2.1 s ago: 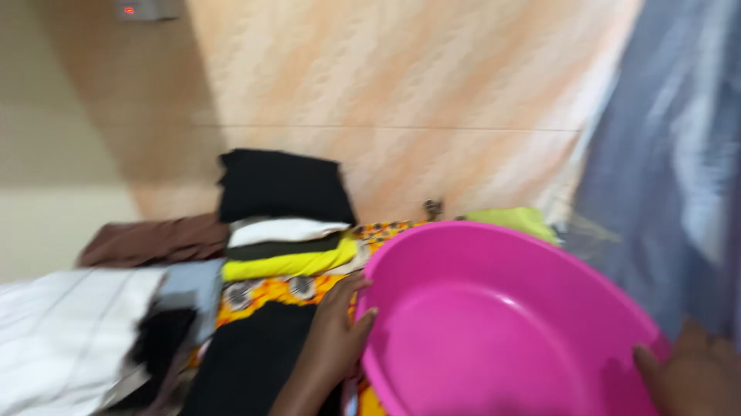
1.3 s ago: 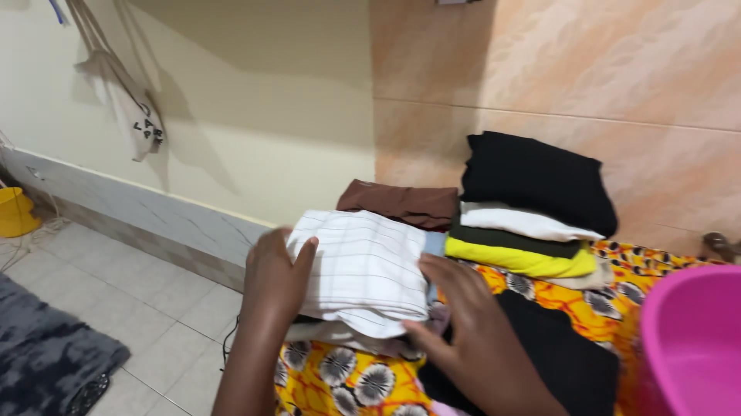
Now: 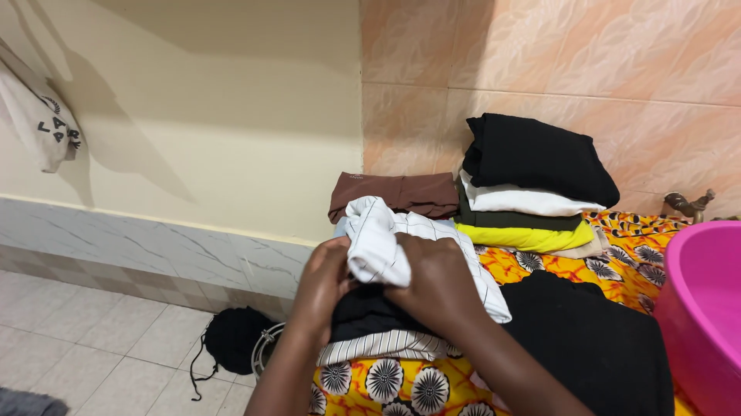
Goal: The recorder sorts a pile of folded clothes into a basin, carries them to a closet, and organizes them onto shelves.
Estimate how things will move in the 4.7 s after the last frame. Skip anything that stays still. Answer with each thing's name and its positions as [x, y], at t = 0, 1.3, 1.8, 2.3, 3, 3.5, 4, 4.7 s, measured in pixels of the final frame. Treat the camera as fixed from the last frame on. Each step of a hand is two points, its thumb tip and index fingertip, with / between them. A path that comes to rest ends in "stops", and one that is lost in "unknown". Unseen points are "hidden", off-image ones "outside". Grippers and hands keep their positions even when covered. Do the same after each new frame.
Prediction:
clothes stack with white checked top: [399, 277] [408, 272] [405, 273] [393, 166] outside [729, 274] [710, 293] [732, 295]
left hand: [341, 248]/[347, 240] [316, 273]/[326, 307] [314, 282]/[358, 276] [332, 264]/[380, 247] [577, 186]/[622, 180] [593, 233]/[593, 249] [628, 247]/[590, 268] [585, 262]/[574, 262]
right hand: [383, 294]/[393, 238] [394, 305]/[393, 245] [407, 299]/[419, 239] [397, 181]/[380, 135] [712, 198]/[732, 133] [718, 300]/[709, 239] outside outside

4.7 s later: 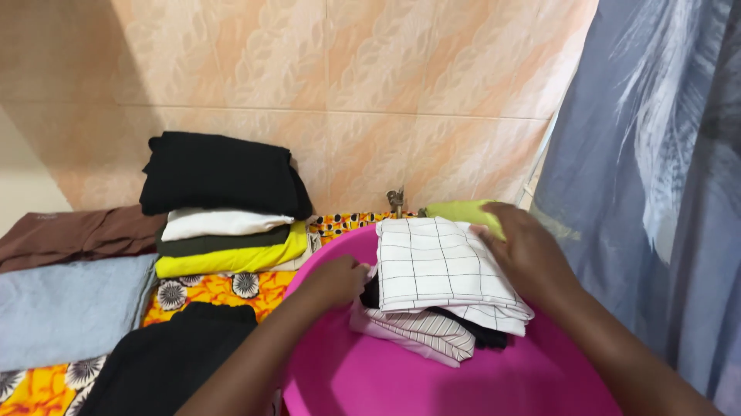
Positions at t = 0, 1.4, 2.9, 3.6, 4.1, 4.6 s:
clothes stack with white checked top: [440, 283] [466, 225] stops
black and pink folded clothes: [168, 364] [266, 372] [261, 336] [545, 337] [527, 382] hidden
left hand: [364, 271]/[362, 272] [210, 354]/[229, 355] [187, 304]/[221, 295] [429, 260]/[450, 276] [446, 349]/[433, 355] [348, 248]/[356, 265]
right hand: [475, 229]/[488, 216] [305, 352]/[327, 350] [265, 338]/[283, 337] [620, 280]/[599, 281] [546, 337]/[547, 326] unknown

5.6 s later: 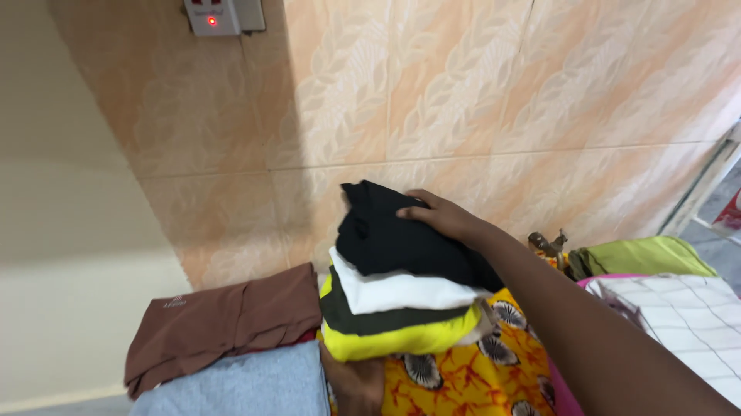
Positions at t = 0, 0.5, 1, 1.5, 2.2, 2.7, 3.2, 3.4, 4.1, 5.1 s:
pink plastic basin: [573, 387] [573, 387] [573, 387] [573, 387] [573, 387] [573, 387] [573, 387] [573, 387] outside outside
white, olive and yellow clothes stack: [399, 310] [383, 306] [380, 275] [617, 398] outside outside outside outside outside outside
large folded black garment: [408, 239] [404, 237] [418, 123] [696, 255] outside outside outside outside outside outside
right hand: [402, 214]/[405, 199] [419, 204]/[415, 196] [463, 51]/[461, 32] [712, 147]/[707, 135] [685, 343]/[665, 286] [651, 378]/[672, 313] [733, 406]/[718, 352] outside outside outside

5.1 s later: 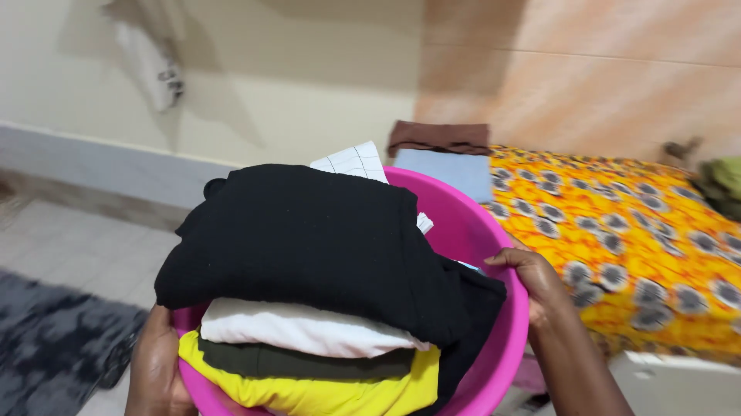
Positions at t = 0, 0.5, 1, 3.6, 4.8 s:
pink plastic basin: [370, 312] [283, 252] [218, 226] outside outside
right hand: [491, 260]/[483, 247] [385, 208]/[374, 187] [307, 183]/[304, 168] [36, 107]/[50, 104] outside

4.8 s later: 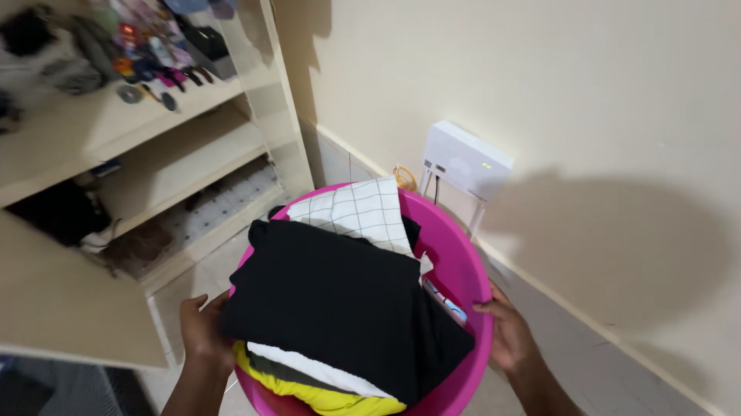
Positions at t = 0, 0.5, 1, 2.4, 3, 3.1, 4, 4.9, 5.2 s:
pink plastic basin: [365, 306] [366, 279] [384, 281] [366, 251] [362, 241] [360, 237] [273, 214] stops
large folded black garment: [326, 300] [326, 300] [326, 300] [326, 300] [326, 300] [326, 300] [298, 158] [213, 193] [168, 177]
left hand: [205, 299]/[241, 288] [278, 269]/[294, 268] unknown
right hand: [480, 308]/[472, 275] [449, 330]/[456, 309] [448, 327]/[454, 313] [419, 307]/[424, 300] [418, 294]/[425, 290] [416, 293]/[431, 289] [338, 236]/[338, 212] [250, 227]/[258, 230] [203, 202]/[212, 198]

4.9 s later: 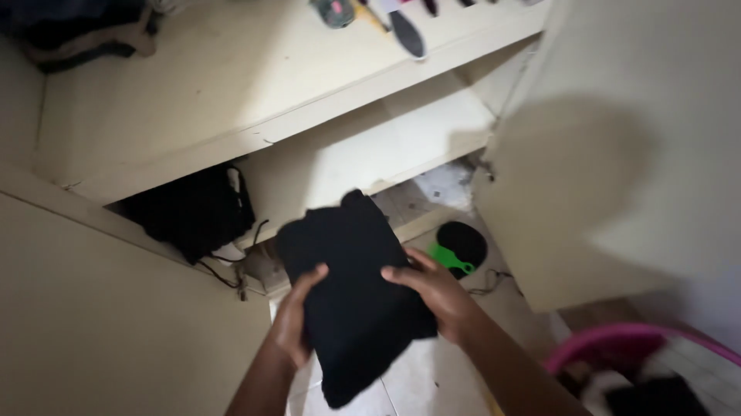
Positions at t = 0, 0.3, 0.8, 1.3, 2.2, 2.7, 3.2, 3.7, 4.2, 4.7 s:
large folded black garment: [353, 295] [273, 151] [282, 112] [219, 106] [219, 106] [219, 106] [219, 106] hidden hidden hidden
small folded black garment: [654, 395] hidden hidden hidden [453, 286] [440, 271] [307, 269] [225, 178] [252, 200] [240, 201]
left hand: [323, 267]/[326, 276] [270, 161]/[260, 163] [313, 171]/[290, 144] [315, 182]/[294, 156] [420, 303]/[419, 281] [444, 289]/[445, 286] [309, 266]/[307, 252] [225, 200]/[218, 194] [270, 200]/[251, 193] [252, 193]/[249, 184]
right hand: [382, 271]/[387, 255] [317, 163]/[332, 149] [341, 160]/[352, 139] [353, 181]/[371, 155] [467, 316]/[487, 292] [437, 331]/[449, 299] [339, 282]/[354, 262] [267, 186]/[288, 168] [281, 182]/[292, 175] [263, 177]/[268, 167]

